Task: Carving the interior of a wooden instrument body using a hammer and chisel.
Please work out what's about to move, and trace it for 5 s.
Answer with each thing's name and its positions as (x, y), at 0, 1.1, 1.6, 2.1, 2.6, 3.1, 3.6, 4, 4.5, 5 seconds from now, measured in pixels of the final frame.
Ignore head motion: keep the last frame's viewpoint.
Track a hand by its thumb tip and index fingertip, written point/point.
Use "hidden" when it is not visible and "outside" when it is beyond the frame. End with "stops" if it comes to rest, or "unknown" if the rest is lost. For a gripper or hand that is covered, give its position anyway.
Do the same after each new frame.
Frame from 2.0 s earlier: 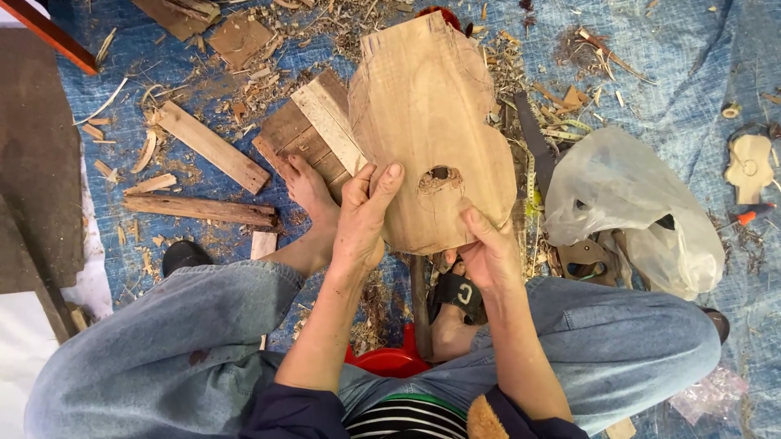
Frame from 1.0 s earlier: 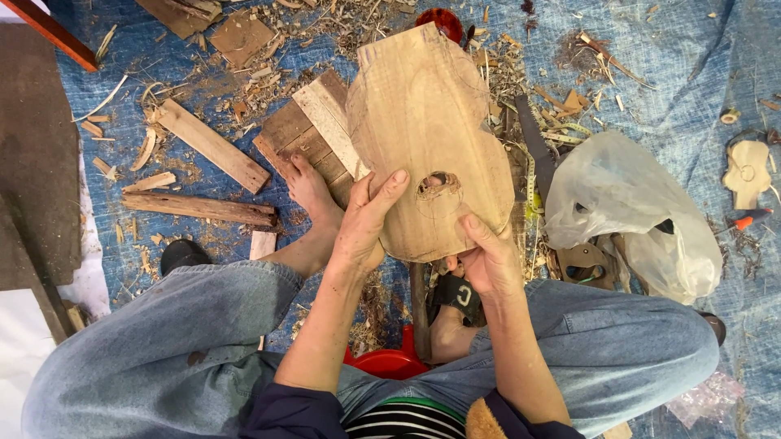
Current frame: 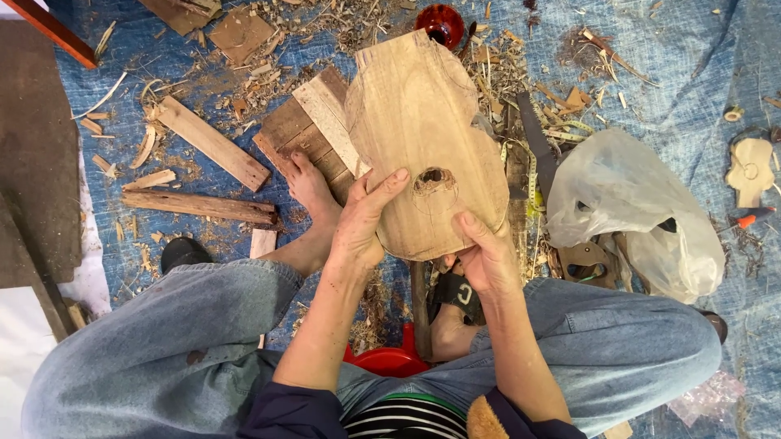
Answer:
carved wooden instrument body: (425, 149) (427, 148) (435, 141) (418, 143) (334, 114) (333, 125) (335, 126) (333, 128) (340, 131) (346, 143)
wooden plank support block: (311, 129) (311, 129) (311, 129) (311, 129) (311, 129) (311, 129) (300, 135) (300, 143) (309, 146) (318, 156)
claw hammer: (420, 300) (420, 300) (420, 300) (420, 300) (420, 300) (420, 300) (398, 248) (394, 252) (400, 249) (396, 262)
left hand: (408, 175)/(378, 174) (401, 175)/(384, 181) (365, 149)/(394, 154) (383, 158)/(384, 143) (311, 119)/(303, 119) (329, 143)/(290, 138) (348, 171)/(310, 148) (323, 181)/(293, 187) (334, 188)/(320, 203) (352, 202)/(339, 217)
right hand: (467, 216)/(468, 200) (468, 216)/(471, 199) (477, 215)/(478, 198) (462, 203)/(460, 188) (429, 213)/(432, 204) (402, 243)/(413, 240) (406, 241)/(417, 237) (404, 241)/(417, 238) (409, 247)/(421, 245) (433, 184)/(452, 170)

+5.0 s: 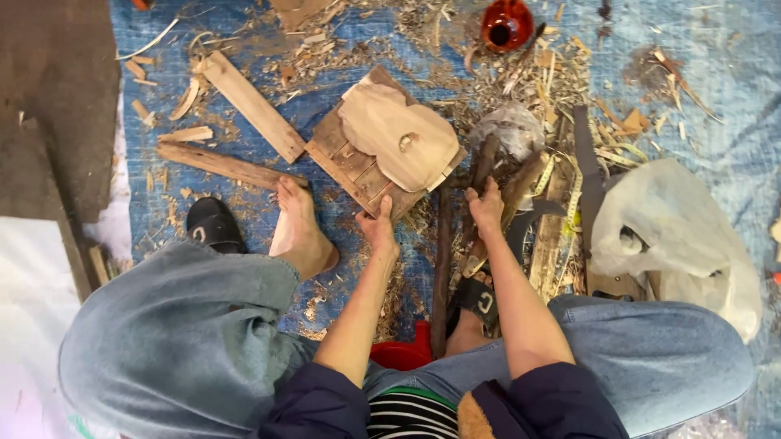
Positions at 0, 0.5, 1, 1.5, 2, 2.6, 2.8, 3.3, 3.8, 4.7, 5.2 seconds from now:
carved wooden instrument body: (397, 135) (396, 138) (394, 140) (391, 141) (391, 141) (391, 141) (391, 140) (378, 147) (385, 145) (379, 147) (379, 147)
wooden-handled chisel: (482, 171) (484, 175) (516, 145) (521, 149) (489, 170) (330, 176) (325, 176) (335, 159) (364, 150) stops
left hand: (388, 194)/(371, 207) (383, 197)/(367, 209) (383, 196)/(367, 208) (384, 195)/(366, 208) (403, 185)/(373, 179) (331, 140)/(324, 145) (315, 144)/(309, 150) (346, 140)/(316, 124) (386, 136)/(369, 133) stops
right hand: (471, 189)/(492, 178) (473, 197)/(485, 192) (497, 166)/(504, 152) (502, 156)/(519, 139) (461, 164)/(488, 162) (434, 189)/(450, 181) (436, 171)/(457, 158) (415, 191)/(433, 166) stops

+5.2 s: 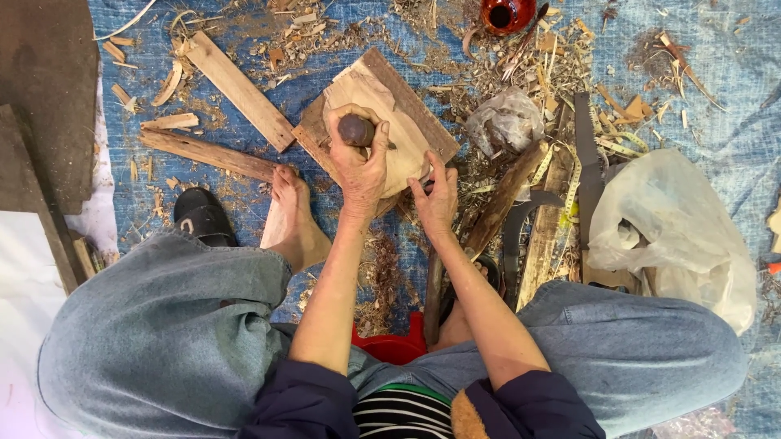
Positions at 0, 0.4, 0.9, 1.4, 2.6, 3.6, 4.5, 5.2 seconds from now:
wooden-handled chisel: (361, 133) (361, 134) (360, 134) (381, 135) (391, 114) (397, 112) (405, 113) (401, 104)
claw hammer: (434, 262) (434, 262) (434, 262) (434, 262) (443, 243) (501, 249) (621, 160) (483, 181)
left hand: (385, 118)/(366, 115) (384, 118)/(367, 115) (385, 118)/(366, 114) (412, 123)/(403, 121) (424, 103)/(411, 103) (424, 108)/(416, 101) (434, 111)/(431, 100) (423, 103)/(418, 84)
right hand: (409, 178)/(428, 154) (409, 178)/(428, 153) (409, 179)/(429, 153) (409, 179)/(429, 153) (436, 214)/(439, 213) (483, 203)/(484, 182) (575, 115)/(614, 55) (464, 156)/(472, 129)

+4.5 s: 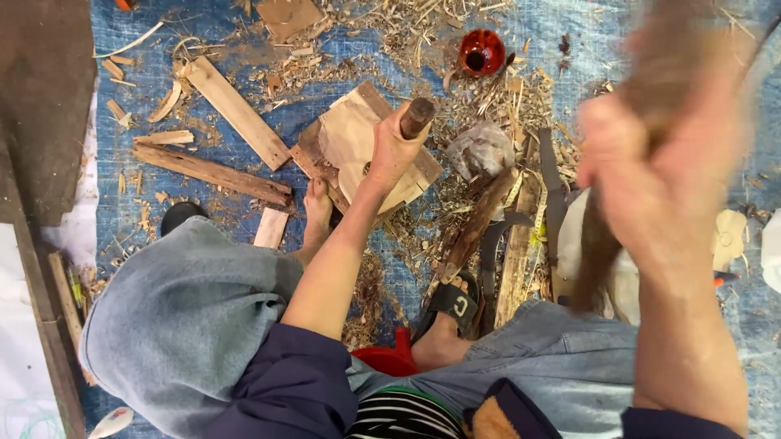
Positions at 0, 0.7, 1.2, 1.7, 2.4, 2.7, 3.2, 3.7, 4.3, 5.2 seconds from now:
carved wooden instrument body: (362, 146) (362, 146) (362, 146) (362, 146) (362, 146) (362, 146) (363, 163) (376, 178) (382, 154) (376, 159)
wooden plank support block: (366, 155) (366, 155) (366, 155) (366, 155) (366, 155) (366, 155) (373, 148) (383, 164) stops
wooden-handled chisel: (408, 128) (404, 119) (408, 119) (397, 119) (381, 130) (384, 130) (386, 132) (400, 147) (418, 118) (420, 125)
claw hammer: (641, 116) (500, 170) (495, 175) (504, 197) (471, 255) (442, 246) stops
left hand: (434, 127)/(431, 117) (424, 119)/(421, 102) (426, 123)/(418, 99) (419, 125)/(410, 102) (414, 138)/(395, 133) (415, 137)/(397, 133) (418, 139)/(399, 137) (433, 153)/(416, 148) (449, 126)/(438, 109) (447, 129)/(438, 122)
right hand: (579, 112)/(611, 63) (472, 159)/(478, 136) (481, 166)/(488, 150) (474, 196)/(489, 176) (469, 210)/(488, 203) (369, 220)/(370, 221) (382, 221)/(383, 222) (401, 221)/(416, 215) (401, 214)/(409, 188) (402, 215)/(407, 185)

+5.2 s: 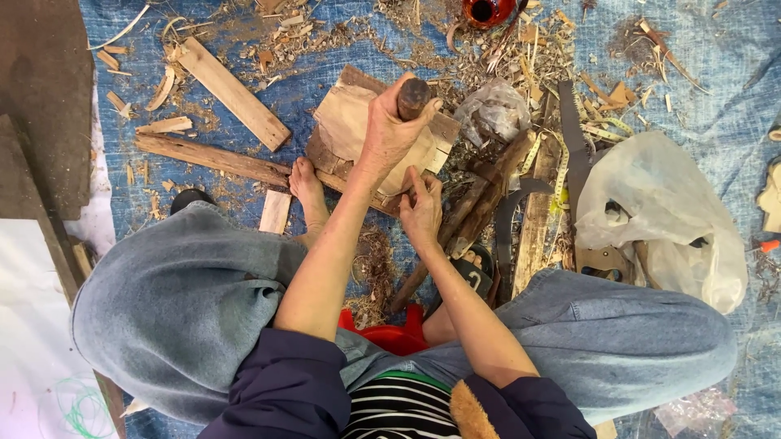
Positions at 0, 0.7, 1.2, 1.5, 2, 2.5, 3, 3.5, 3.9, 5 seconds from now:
claw hammer: (451, 227) (451, 227) (451, 227) (451, 227) (448, 231) (460, 228) (499, 206) (520, 202) (523, 202) (602, 129)
left hand: (439, 107)/(429, 100) (441, 108)/(429, 105) (445, 109)/(424, 114) (448, 115)/(426, 120) (441, 105)/(427, 105) (439, 104)/(424, 109) (439, 102)/(427, 103) (444, 106)/(436, 107) stops
right hand: (407, 199)/(410, 168) (407, 200)/(409, 168) (404, 197)/(410, 167) (405, 197)/(411, 170) (452, 213)/(478, 206) (462, 202)/(487, 204) (503, 157)/(514, 145) (474, 131)/(487, 116) (477, 135)/(492, 97) (585, 105)/(585, 71)

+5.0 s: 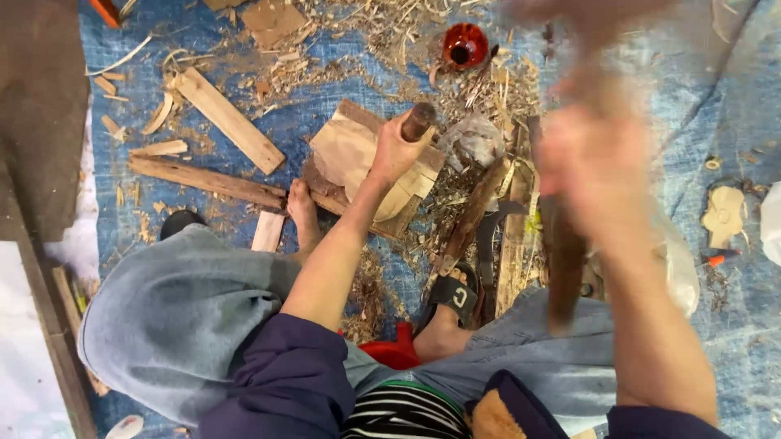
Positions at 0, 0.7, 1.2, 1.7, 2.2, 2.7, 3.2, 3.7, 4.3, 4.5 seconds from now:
carved wooden instrument body: (362, 166) (362, 166) (362, 166) (362, 166) (362, 166) (362, 166) (362, 166) (365, 158) (381, 150) (382, 147)
wooden-handled chisel: (412, 128) (412, 129) (389, 153) (400, 139) (429, 119) (436, 200) (316, 182) (325, 185) stops
claw hammer: (580, 128) (503, 193) (449, 251) (444, 254) stops
left hand: (433, 133)/(426, 126) (436, 135)/(428, 129) (420, 150)/(403, 153) (430, 136)/(415, 137) (451, 133)/(432, 134) (459, 193)/(447, 181) (336, 151)/(320, 151) (338, 158)/(330, 166) (342, 159)/(328, 161) (340, 165)/(320, 158)
right hand: (564, 113)/(561, 89) (484, 164)/(482, 167) (449, 213)/(453, 217) (379, 209)/(412, 164) (367, 202)/(408, 166) (365, 207)/(409, 163) (365, 209)/(409, 161) (375, 217)/(416, 166) (401, 196)/(441, 140) (400, 201)/(437, 144)

